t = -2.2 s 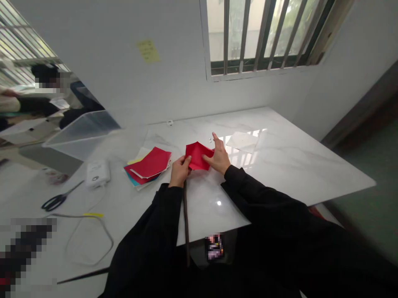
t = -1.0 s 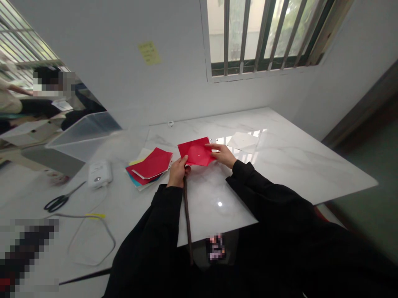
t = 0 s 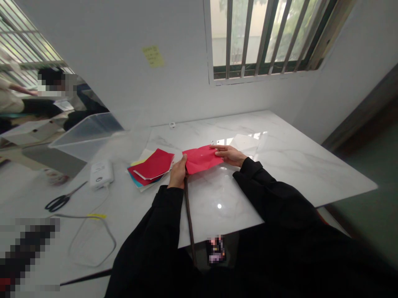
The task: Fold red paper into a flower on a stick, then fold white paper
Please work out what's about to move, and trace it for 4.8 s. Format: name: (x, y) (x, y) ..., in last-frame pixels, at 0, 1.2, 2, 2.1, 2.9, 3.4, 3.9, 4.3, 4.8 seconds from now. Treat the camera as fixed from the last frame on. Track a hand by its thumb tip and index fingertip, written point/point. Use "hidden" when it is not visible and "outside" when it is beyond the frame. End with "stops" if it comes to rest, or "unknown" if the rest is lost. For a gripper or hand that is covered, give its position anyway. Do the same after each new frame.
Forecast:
red folded paper: (202, 158) (253, 117) (247, 141) stops
red folded paper: (155, 164) (155, 164) (155, 164) (155, 164) (155, 164) (153, 161) (158, 157) (161, 155) (186, 143)
brown wooden stick: hidden (187, 217) (186, 216) (187, 216) (189, 211) (188, 208) stops
right hand: (215, 155)/(210, 148) (257, 126)/(254, 115) (215, 158)/(214, 159) (203, 173)/(200, 172) (192, 189)/(184, 187) (203, 162)/(198, 163) (206, 160)/(201, 160) (206, 160)/(201, 160) (215, 144)/(206, 148)

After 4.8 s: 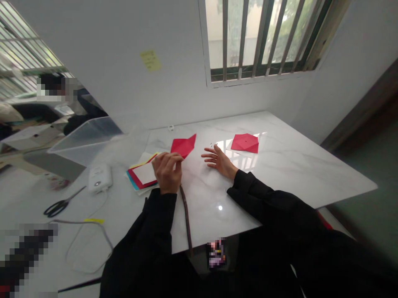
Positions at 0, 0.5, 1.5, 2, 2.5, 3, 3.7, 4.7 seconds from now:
red folded paper: (183, 147) (201, 158) (200, 152) (202, 159) (206, 164) (205, 163) (201, 166) (201, 166)
left hand: (180, 158)/(182, 161) (196, 164)/(200, 169) (197, 152)/(193, 148) (201, 158)/(199, 157) (205, 161)/(204, 158) (202, 162)/(202, 159) stops
right hand: (213, 146)/(205, 151) (211, 148)/(207, 153) (207, 153)/(209, 152) (208, 159)/(210, 157) (212, 151)/(209, 157) (208, 158)/(208, 159) (204, 163)/(204, 164) (204, 164)/(205, 166)

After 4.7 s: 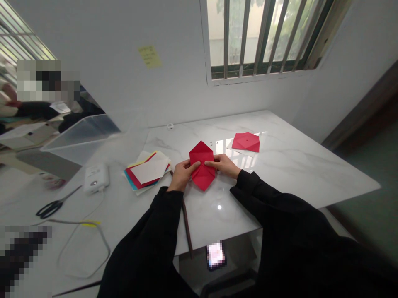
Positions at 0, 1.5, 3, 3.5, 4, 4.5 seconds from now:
red folded paper: (202, 165) (204, 165) (205, 154) stops
left hand: (202, 163)/(201, 160) (204, 163)/(203, 160) (206, 161)/(192, 147) (203, 160)/(194, 151) (204, 155)/(197, 149) (205, 156)/(201, 154)

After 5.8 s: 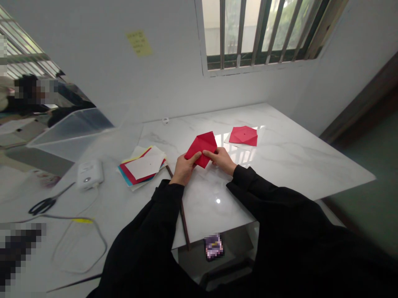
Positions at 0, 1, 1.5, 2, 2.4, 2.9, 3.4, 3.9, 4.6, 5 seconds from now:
left hand: (202, 152)/(200, 151) (202, 152)/(200, 151) (202, 152)/(199, 150) (201, 151)/(199, 150) (202, 151)/(199, 150) (198, 149)/(198, 151) (190, 145)/(196, 150) (200, 151)/(199, 150) stops

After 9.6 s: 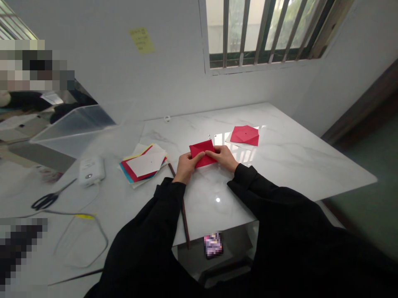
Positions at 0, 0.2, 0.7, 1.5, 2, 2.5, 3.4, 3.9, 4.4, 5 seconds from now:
red folded paper: (202, 151) (202, 152) (205, 156) (189, 148) (195, 150) (204, 159) (195, 152) stops
left hand: (205, 152)/(204, 153) (205, 152)/(203, 153) (207, 154)/(206, 154) (190, 147)/(189, 148) (197, 149)/(196, 150) (206, 157)/(205, 157) (196, 151)/(196, 151) stops
right hand: (205, 152)/(204, 152) (205, 152)/(204, 152) (211, 143)/(215, 152) (206, 148)/(208, 161) (205, 151)/(210, 161) (210, 144)/(216, 154) (210, 140)/(211, 139) (212, 141)/(212, 142) (212, 144)/(215, 143) (203, 153)/(204, 152)

